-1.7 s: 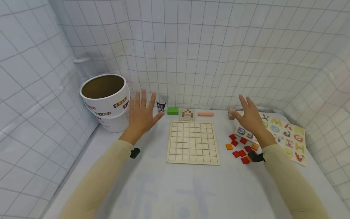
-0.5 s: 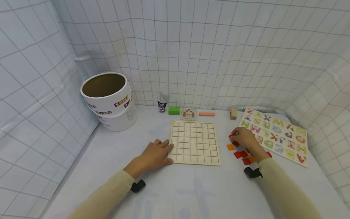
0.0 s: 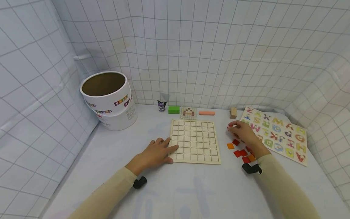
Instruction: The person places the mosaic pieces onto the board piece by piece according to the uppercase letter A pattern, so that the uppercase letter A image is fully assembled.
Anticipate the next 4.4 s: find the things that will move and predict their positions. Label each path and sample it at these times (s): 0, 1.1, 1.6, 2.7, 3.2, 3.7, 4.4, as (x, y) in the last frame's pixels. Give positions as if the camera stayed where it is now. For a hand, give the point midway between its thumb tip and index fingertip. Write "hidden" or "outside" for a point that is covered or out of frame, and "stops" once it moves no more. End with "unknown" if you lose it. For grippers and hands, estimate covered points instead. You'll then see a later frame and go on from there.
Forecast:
red square mosaic tile: (229, 128) (192, 123) stops
red square mosaic tile: (236, 142) (236, 142) (236, 142) (236, 142) (236, 141) (236, 140) (209, 125)
right hand: (222, 127) (187, 123) (197, 119) (230, 139) (228, 142) (229, 140) (204, 125)

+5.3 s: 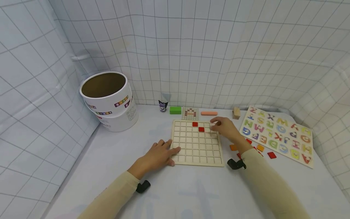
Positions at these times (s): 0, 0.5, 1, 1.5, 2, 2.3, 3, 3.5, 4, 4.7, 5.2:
red square mosaic tile: (249, 141) (249, 141) (245, 142) (247, 142) (246, 134) (236, 130) (209, 134) stops
right hand: (205, 125) (245, 137) (239, 141) (239, 142) (238, 134) (230, 130) (203, 134) (202, 135) (220, 132) (259, 146) (266, 154)

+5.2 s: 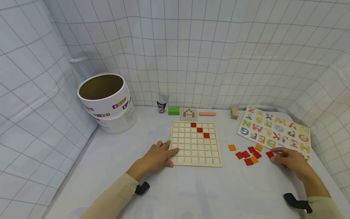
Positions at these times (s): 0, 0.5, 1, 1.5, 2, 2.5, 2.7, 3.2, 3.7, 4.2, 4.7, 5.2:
red square mosaic tile: (270, 155) (268, 154) (263, 140) (214, 136) (207, 140) stops
red square mosaic tile: (240, 155) (240, 155) (240, 155) (240, 155) (240, 155) (240, 155) (240, 155) (240, 155) (238, 155) (238, 155) (214, 145) (208, 147)
right hand: (265, 154) (262, 155) (254, 140) (210, 136) (203, 140) (234, 137) (237, 145) (232, 152) (230, 154) (230, 154) (209, 144) (202, 147)

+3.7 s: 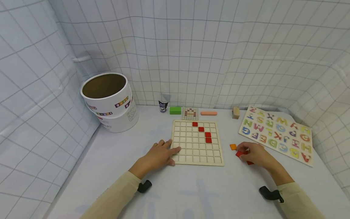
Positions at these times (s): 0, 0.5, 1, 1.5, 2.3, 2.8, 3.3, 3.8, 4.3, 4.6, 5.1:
red square mosaic tile: (239, 154) (239, 154) (215, 144) (209, 146) stops
red square mosaic tile: (247, 154) (247, 154) (247, 154) (247, 154) (247, 154) (247, 154) (246, 153) (245, 154) (248, 136) (231, 126) (193, 127)
right hand: (232, 154) (231, 154) (210, 143) (204, 147) (232, 140) (237, 141) (237, 151) (237, 153) (239, 136) (226, 125) (186, 127)

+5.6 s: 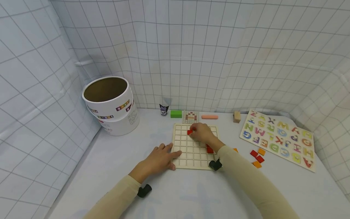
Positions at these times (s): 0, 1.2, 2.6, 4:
red square mosaic tile: (254, 154) (254, 154) (244, 137) (184, 138)
right hand: (185, 132) (250, 150) (237, 137) (185, 137)

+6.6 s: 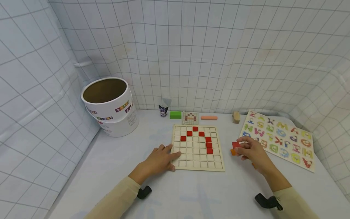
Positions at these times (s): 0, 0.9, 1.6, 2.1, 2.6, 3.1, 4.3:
red square mosaic tile: (236, 145) (185, 144) stops
red square mosaic tile: (259, 160) (259, 160) (259, 160) (259, 160) (259, 160) (261, 161) (267, 148)
right hand: (229, 144) (180, 144) (177, 146) (225, 151) (252, 158) (254, 161) (260, 149)

